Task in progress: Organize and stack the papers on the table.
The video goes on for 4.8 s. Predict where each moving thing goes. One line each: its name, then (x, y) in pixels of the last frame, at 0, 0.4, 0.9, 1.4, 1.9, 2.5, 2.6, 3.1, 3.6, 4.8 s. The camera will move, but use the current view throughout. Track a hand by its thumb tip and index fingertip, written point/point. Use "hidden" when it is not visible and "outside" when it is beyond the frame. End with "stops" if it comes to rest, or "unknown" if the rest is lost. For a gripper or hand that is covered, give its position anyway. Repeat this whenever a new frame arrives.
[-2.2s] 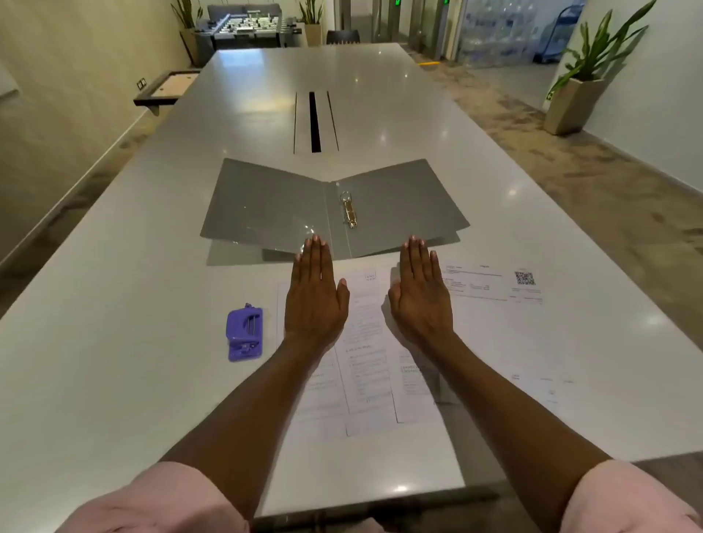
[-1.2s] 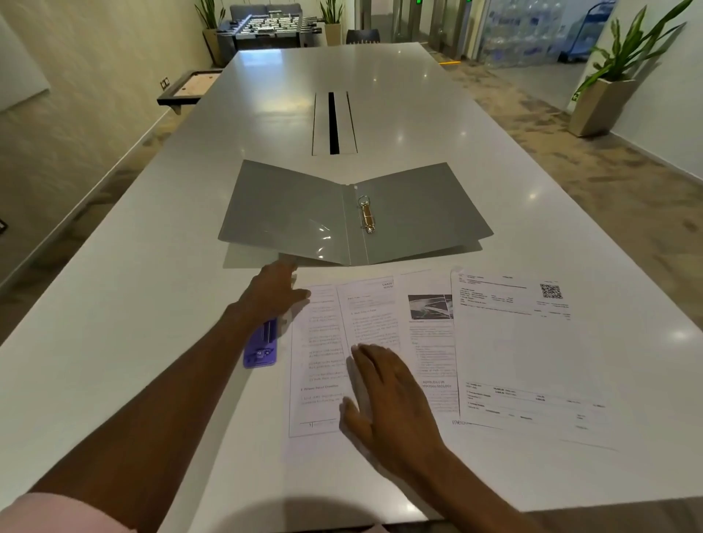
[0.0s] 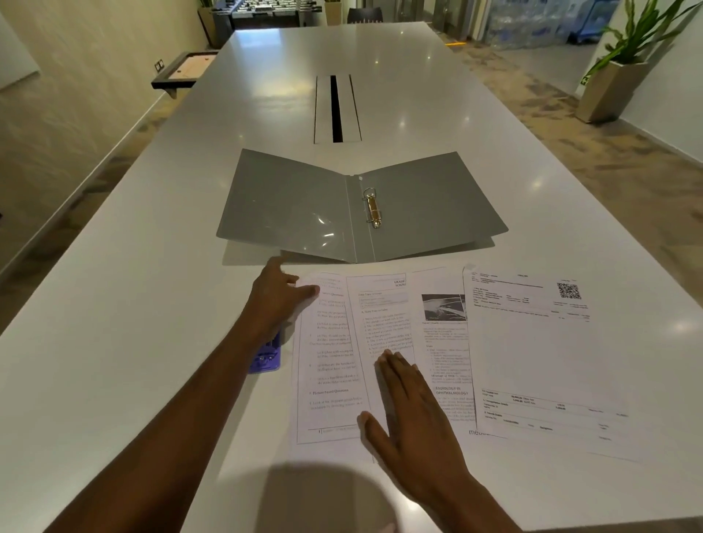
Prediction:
printed sheet with QR code: (546, 355) (546, 355) (546, 355) (546, 355) (546, 355) (546, 355) (546, 355) (546, 355) (527, 361) (528, 362)
printed sheet with photos: (447, 344) (447, 344) (447, 344) (447, 344) (466, 356) (423, 351) (411, 349) (387, 349) (406, 370) (409, 367)
printed text sheet: (387, 339) (400, 343) (394, 344) (371, 345) (376, 363) (346, 366) (342, 368) hidden hidden hidden
printed text sheet: (331, 360) (344, 374) (332, 367) (310, 388) hidden hidden hidden hidden hidden hidden
left hand: (320, 287)/(287, 260) (319, 313)/(314, 301) (312, 319)/(319, 327) (323, 320)/(323, 320) (327, 318)/(333, 325) (338, 319)/(342, 328) (333, 318)/(339, 330) (336, 317)/(338, 311) (355, 311)/(357, 307) (363, 311)/(362, 309)
right hand: (364, 411)/(384, 354) (405, 410)/(397, 360) (401, 401)/(396, 365) (351, 403)/(353, 366) (477, 393)/(471, 356) (399, 407)/(396, 367) (389, 408)/(385, 368) (344, 398)/(350, 356) (533, 356)/(597, 355) (539, 369)/(582, 354)

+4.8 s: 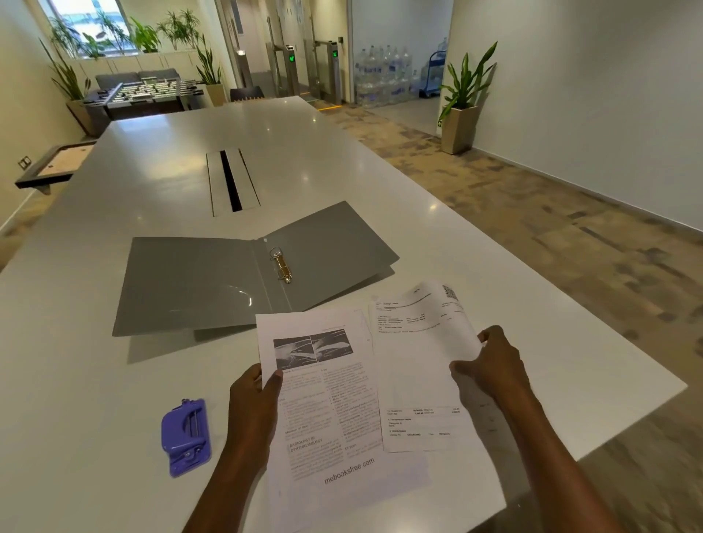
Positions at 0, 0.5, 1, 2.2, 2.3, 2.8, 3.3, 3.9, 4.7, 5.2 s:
printed sheet with QR code: (428, 368) (401, 367) (410, 377) (310, 420) (309, 417) (281, 355) (278, 348) (284, 329) (284, 319) (286, 326)
printed sheet with photos: (327, 409) (309, 412) (309, 412) hidden hidden hidden hidden hidden hidden hidden
left hand: (286, 368)/(285, 366) (278, 370)/(284, 372) (277, 373)/(282, 376) (267, 374)/(270, 364) (265, 369)/(268, 359) (253, 318)/(256, 300) (281, 331)/(270, 321) (286, 341)/(277, 335) (198, 335)/(225, 317) (254, 346)/(254, 327)
right hand: (450, 370)/(478, 345) (437, 351)/(446, 335) (447, 348)/(447, 338) (373, 376)/(388, 349) (374, 361)/(393, 328) (359, 315)/(349, 306) (349, 339)/(345, 332) (350, 358)/(347, 355) (365, 336)/(365, 333) (375, 328)/(372, 324)

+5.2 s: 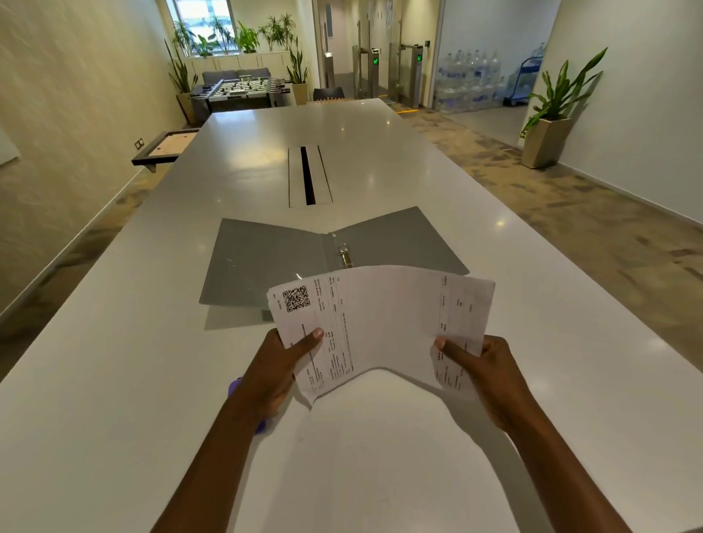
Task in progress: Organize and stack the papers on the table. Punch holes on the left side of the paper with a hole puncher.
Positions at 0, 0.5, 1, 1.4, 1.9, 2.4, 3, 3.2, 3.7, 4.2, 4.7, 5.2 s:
purple hole punch: (237, 390) (237, 390) (237, 390) (237, 390) (237, 390) (237, 390) (237, 390) (237, 390) (237, 390) (225, 423) (226, 444) (225, 450)
printed sheet with QR code: (382, 323) (387, 328) (388, 331) (384, 321) (383, 324) (383, 300) (390, 329) (390, 337) (381, 372) (357, 411) (346, 416) (336, 415)
left hand: (321, 335)/(322, 317) (327, 342)/(323, 332) (335, 356)/(323, 346) (327, 341)/(319, 330) (324, 327)/(328, 311) (290, 295)/(271, 269) (325, 328)/(331, 324) (324, 336)/(329, 333) (257, 345)/(260, 344) (241, 386)/(242, 401) (251, 396)/(252, 410) (252, 403)/(249, 426)
right hand: (441, 341)/(438, 335) (439, 355)/(441, 345) (435, 363)/(437, 352) (470, 318)/(507, 277) (390, 290)/(373, 267) (426, 271)/(421, 265) (439, 318)/(430, 310) (440, 334)/(429, 335) (420, 360)/(411, 355) (394, 396)/(389, 394) (384, 402)/(381, 404) (374, 398)/(372, 398)

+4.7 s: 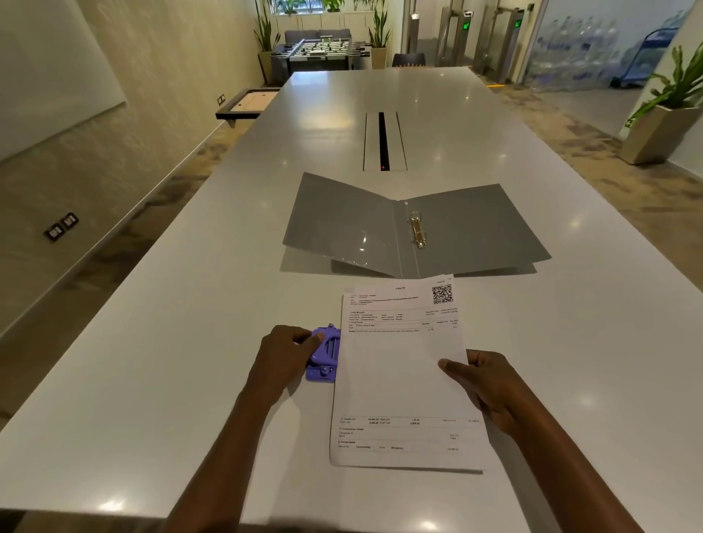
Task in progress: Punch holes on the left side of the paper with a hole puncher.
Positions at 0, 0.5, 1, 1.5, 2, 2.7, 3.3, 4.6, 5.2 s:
printed sheet with QR code: (404, 369) (395, 366) (396, 365) (391, 367) (390, 365) (389, 361) (389, 363) (412, 361) (454, 365)
left hand: (320, 333)/(319, 346) (321, 339)/(315, 358) (322, 340)/(314, 360) (322, 340)/(317, 356) (322, 340)/(318, 356) (326, 343)/(320, 351) (324, 349)/(309, 349) (327, 339)/(314, 347) (311, 326)/(297, 331)
right hand: (444, 364)/(440, 366) (434, 358)/(432, 359) (434, 356)/(430, 359) (427, 357)/(424, 356) (426, 355)/(423, 352) (426, 351)/(422, 347) (426, 350)/(420, 349) (449, 352)/(445, 358) (492, 362)/(483, 360)

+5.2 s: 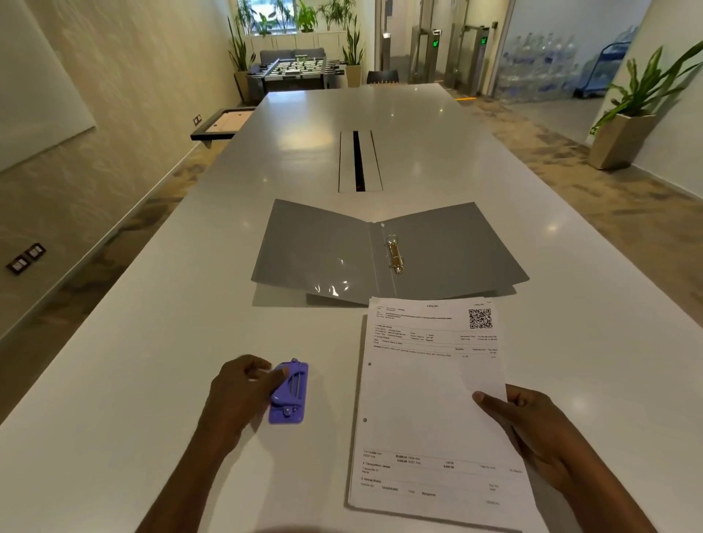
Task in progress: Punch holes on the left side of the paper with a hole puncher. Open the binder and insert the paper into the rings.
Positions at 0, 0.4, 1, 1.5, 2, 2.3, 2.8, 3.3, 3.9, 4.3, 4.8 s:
grey ring binder: (381, 256) (381, 256) (381, 256) (389, 252) (382, 265) (384, 281) (393, 335) (403, 375) stops
printed sheet with QR code: (437, 403) (466, 369) (489, 294) (467, 241) (465, 258) (474, 276) (503, 332) (527, 382) stops
left hand: (284, 370)/(269, 375) (371, 343)/(384, 347) (415, 300)/(420, 301) (416, 270)/(382, 245) (414, 283)/(382, 262) (417, 299)/(385, 272) (437, 356)/(395, 319) (453, 400)/(405, 355) (419, 356)/(408, 332) (424, 339)/(429, 336) (426, 335)/(430, 342)
right hand: (476, 400)/(467, 397) (508, 362)/(493, 353) (528, 299)/(513, 294) (493, 243)/(497, 254) (487, 263)/(487, 269) (496, 281)/(498, 288) (531, 334)/(534, 343) (555, 379)/(553, 379) (560, 373)/(579, 355) (427, 334)/(422, 328) (431, 335)/(427, 342)

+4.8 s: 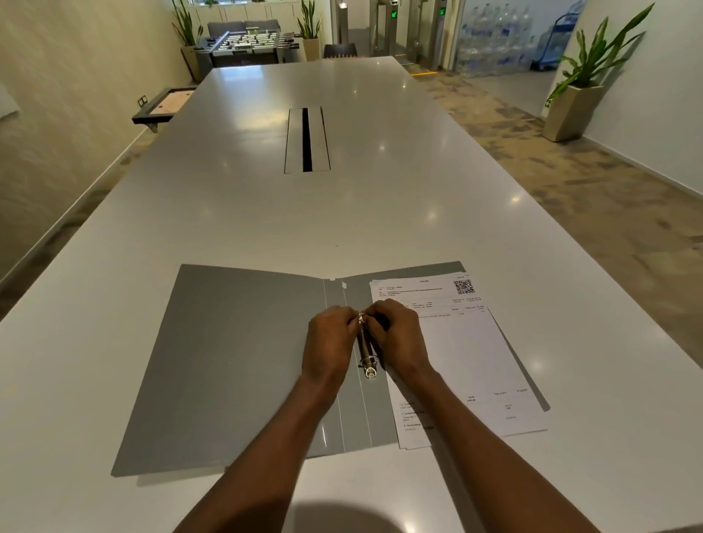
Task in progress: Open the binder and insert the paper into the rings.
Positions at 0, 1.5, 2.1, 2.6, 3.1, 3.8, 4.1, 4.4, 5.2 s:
printed sheet with QR code: (450, 356) (441, 353) (445, 355) (446, 356) (445, 356) (453, 328) (455, 322) (446, 308) (424, 311)
left hand: (361, 315)/(366, 322) (355, 287)/(360, 280) (394, 293)/(374, 287) (393, 285)/(376, 277) (382, 301)/(378, 303) (381, 275)/(380, 275) (375, 269)/(377, 270) (372, 285)/(378, 284) (360, 310)/(355, 312)
right hand: (366, 314)/(363, 321) (425, 344)/(435, 320) (427, 351)/(434, 326) (427, 351)/(434, 326) (428, 350)/(434, 327) (499, 300)/(498, 296) (501, 303)/(489, 298) (494, 284)/(485, 274) (461, 280)/(458, 280)

